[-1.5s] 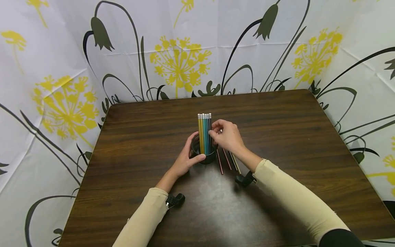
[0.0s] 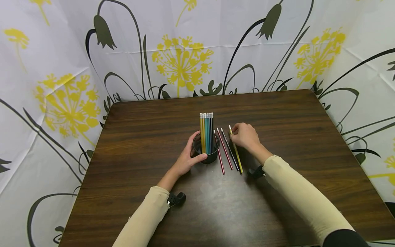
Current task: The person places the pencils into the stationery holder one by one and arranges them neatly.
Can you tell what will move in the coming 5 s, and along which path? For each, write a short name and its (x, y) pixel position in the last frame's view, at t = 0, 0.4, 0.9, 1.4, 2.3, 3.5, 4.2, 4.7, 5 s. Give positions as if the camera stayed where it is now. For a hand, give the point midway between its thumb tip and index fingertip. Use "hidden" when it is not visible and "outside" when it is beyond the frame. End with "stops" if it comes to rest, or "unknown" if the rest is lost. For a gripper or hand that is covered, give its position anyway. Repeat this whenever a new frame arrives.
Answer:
yellow pencil: (236, 149) (231, 126) (209, 130) (202, 141) (201, 139) stops
right hand: (224, 133) (221, 109) (201, 119) (193, 130) (193, 127) (197, 123) (217, 136) stops

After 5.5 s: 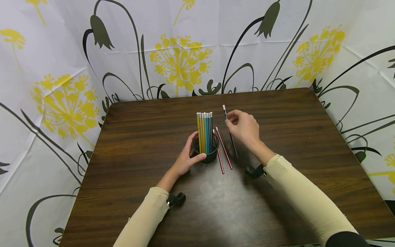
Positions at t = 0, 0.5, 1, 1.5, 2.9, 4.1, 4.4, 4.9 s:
dark blue pencil: (230, 132) (224, 116) (216, 132) (214, 137) (212, 134) (210, 130) stops
red pencil: (224, 148) (224, 148) (224, 148) (224, 148) (224, 148) (227, 149) (227, 147) (224, 119)
right hand: (219, 118) (216, 106) (207, 120) (205, 127) (205, 125) (214, 139) (216, 137) (216, 110)

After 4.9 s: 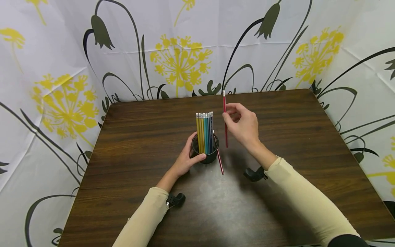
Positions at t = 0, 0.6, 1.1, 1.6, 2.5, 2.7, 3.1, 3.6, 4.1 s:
red pencil: (225, 119) (210, 132) (210, 138) (210, 138) (210, 135) (210, 135) (209, 133) (205, 128) (205, 128)
right hand: (217, 111) (202, 126) (201, 133) (201, 133) (202, 131) (202, 130) (203, 130) (213, 130) (213, 142)

